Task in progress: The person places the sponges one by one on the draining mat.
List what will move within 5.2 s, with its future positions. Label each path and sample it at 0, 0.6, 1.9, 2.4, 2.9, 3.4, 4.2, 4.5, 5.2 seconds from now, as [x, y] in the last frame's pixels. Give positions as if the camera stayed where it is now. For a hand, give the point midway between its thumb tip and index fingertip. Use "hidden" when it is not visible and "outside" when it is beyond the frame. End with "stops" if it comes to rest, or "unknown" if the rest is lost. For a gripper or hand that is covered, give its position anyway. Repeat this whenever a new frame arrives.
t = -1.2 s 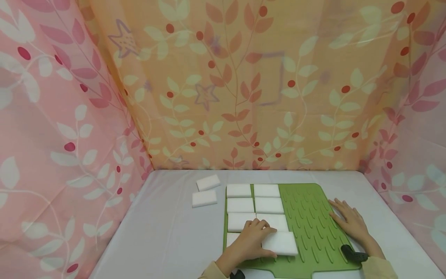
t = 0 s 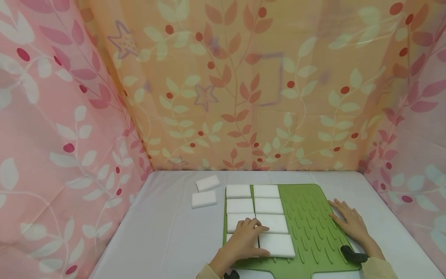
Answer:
white rectangular sponge: [204, 199] [204, 199] [204, 199] [204, 198] [205, 198] [212, 196] [230, 195] [237, 194] [255, 195]
left hand: [270, 243] [245, 224] [199, 200] [198, 201] [198, 201] [205, 200] [224, 197] [232, 196] [249, 197]

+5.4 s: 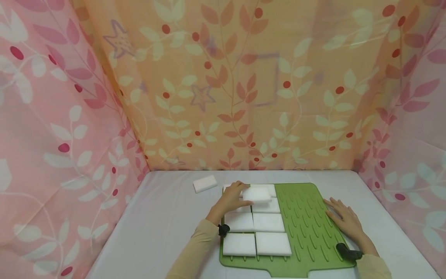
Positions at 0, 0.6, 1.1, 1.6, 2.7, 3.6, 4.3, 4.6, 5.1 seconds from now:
white rectangular sponge: [256, 195] [273, 193] [285, 196] [295, 198] [295, 203] stops
left hand: [251, 195] [268, 196] [280, 197] [289, 199] [290, 202] [271, 193] [252, 190] [241, 186] [223, 185]

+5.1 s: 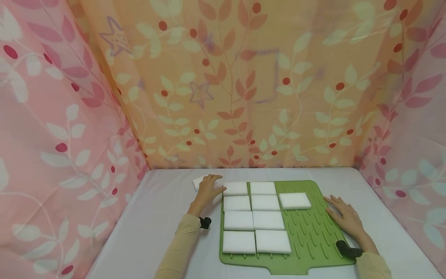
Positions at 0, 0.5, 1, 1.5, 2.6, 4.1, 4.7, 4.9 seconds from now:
white rectangular sponge: [202, 182] [202, 182] [205, 181] [205, 181] [210, 182] [241, 186] [262, 195] [268, 199]
left hand: [223, 183] [208, 184] [200, 184] [198, 185] [203, 186] [235, 189] [256, 197] [261, 199]

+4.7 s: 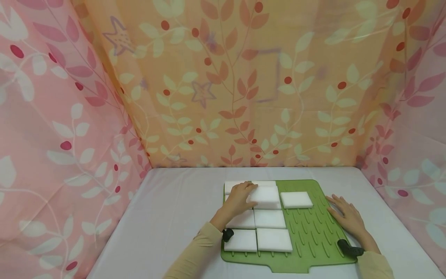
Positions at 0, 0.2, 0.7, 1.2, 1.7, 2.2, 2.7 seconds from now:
white rectangular sponge: [263, 194] [269, 197] [285, 206] [300, 214] [305, 219] [305, 223] hidden
left hand: [257, 196] [262, 198] [278, 206] [293, 216] [299, 221] [300, 224] unknown

